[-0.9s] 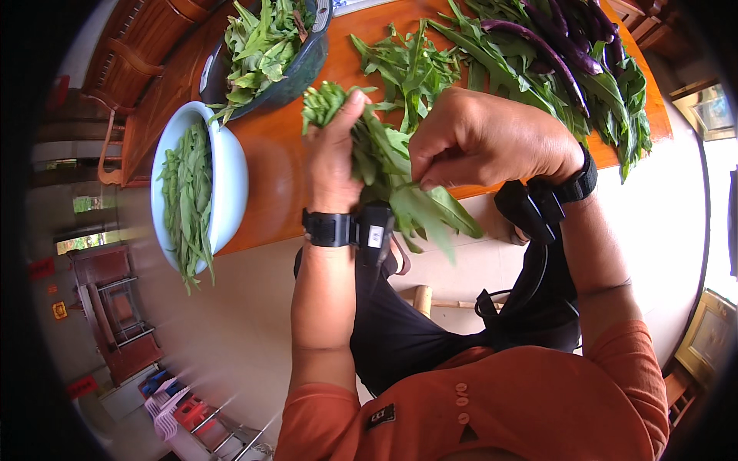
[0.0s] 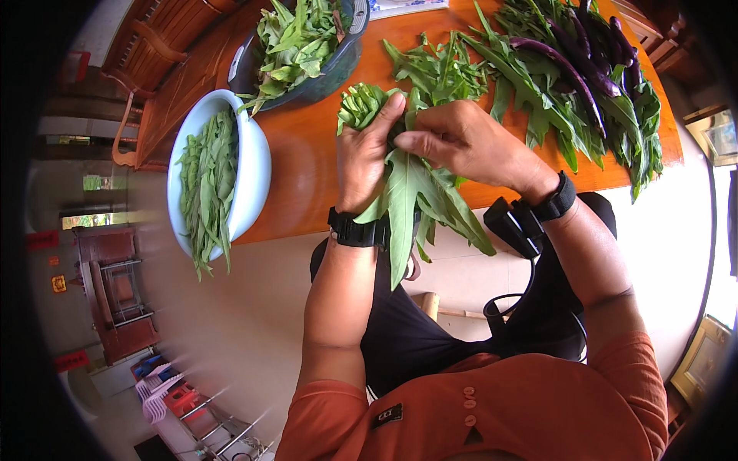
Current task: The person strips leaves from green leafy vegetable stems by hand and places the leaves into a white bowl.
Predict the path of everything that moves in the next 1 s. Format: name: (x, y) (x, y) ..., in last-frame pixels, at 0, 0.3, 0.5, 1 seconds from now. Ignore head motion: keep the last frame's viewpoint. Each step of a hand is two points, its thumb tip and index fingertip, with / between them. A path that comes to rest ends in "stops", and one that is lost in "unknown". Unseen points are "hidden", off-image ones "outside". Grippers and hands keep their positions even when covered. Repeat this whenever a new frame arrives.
bunch of green leafy vegetables: (406, 173) (424, 168) (424, 165) (309, 252)
left hand: (399, 96)/(399, 104) (411, 96)/(415, 95) (412, 106)/(417, 102) (270, 166)/(282, 172)
right hand: (413, 146)/(425, 150) (435, 135)/(438, 127) (429, 133)/(426, 120) (465, 73)/(472, 84)

